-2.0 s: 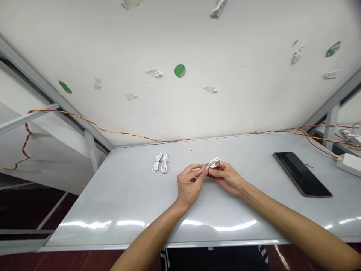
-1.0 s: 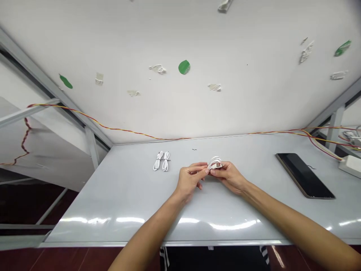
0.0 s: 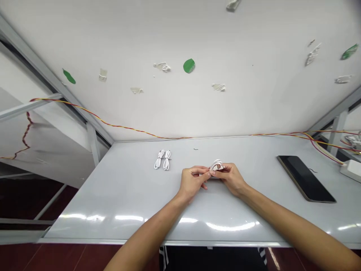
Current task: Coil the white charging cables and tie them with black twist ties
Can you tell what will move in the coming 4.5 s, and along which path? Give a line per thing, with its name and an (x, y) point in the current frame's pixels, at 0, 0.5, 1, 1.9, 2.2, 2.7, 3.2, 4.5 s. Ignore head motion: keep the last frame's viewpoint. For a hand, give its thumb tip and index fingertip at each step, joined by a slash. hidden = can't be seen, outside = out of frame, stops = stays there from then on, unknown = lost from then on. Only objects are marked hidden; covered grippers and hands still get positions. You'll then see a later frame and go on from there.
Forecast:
white charging cable: (215, 167) (224, 155) (257, 156) (262, 156) stops
white charging cable: (167, 160) (167, 160) (174, 156) (212, 167) (210, 167) (209, 168) (208, 170) (211, 169)
black twist tie: (168, 159) (168, 159) (182, 162) (209, 168) (209, 170) (208, 167) (209, 170) (211, 170)
left hand: (214, 173)/(212, 174) (199, 165)/(199, 160) (172, 162)/(172, 158) (205, 171)/(209, 161) (212, 173)/(209, 165) (212, 172)/(213, 168) (210, 170)/(211, 174) (211, 171)/(212, 166)
right hand: (211, 173)/(212, 174) (222, 159)/(225, 161) (254, 155)/(260, 158) (211, 171)/(211, 177) (212, 171)/(210, 178) (211, 170)/(210, 173) (212, 175)/(207, 177) (214, 174)/(213, 175)

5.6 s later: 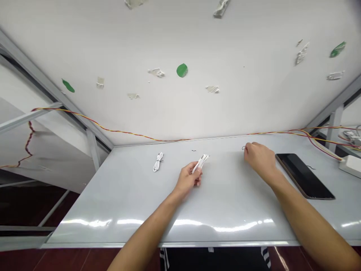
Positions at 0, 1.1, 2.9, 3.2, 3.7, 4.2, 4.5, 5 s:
white charging cable: (200, 164) (208, 173) (203, 193) (205, 192) (206, 176) (204, 176) (211, 188) (216, 178)
left hand: (204, 168)/(203, 164) (202, 168)/(202, 165) (100, 190)/(98, 191) (173, 186)/(172, 184) (209, 169)/(213, 172) (218, 182)/(216, 167) (224, 202)/(221, 177) (216, 176)/(211, 188)
right hand: (250, 151)/(247, 153) (210, 167)/(211, 162) (313, 164)/(310, 166) (234, 183)/(233, 178) (206, 169)/(207, 165) (207, 170)/(205, 169) (208, 177)/(209, 184) (216, 165)/(210, 166)

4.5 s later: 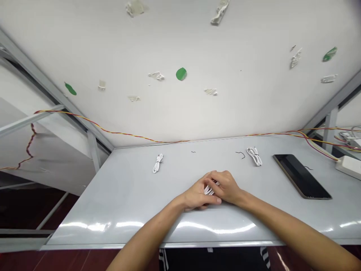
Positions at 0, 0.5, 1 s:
white charging cable: (210, 188) (215, 178) (212, 170)
black twist tie: (241, 154) (241, 154) (229, 154)
left hand: (223, 202)/(220, 177) (215, 176)/(210, 188) (210, 171)/(214, 177)
right hand: (207, 178)/(208, 185) (215, 166)/(209, 167) (231, 154)/(232, 158)

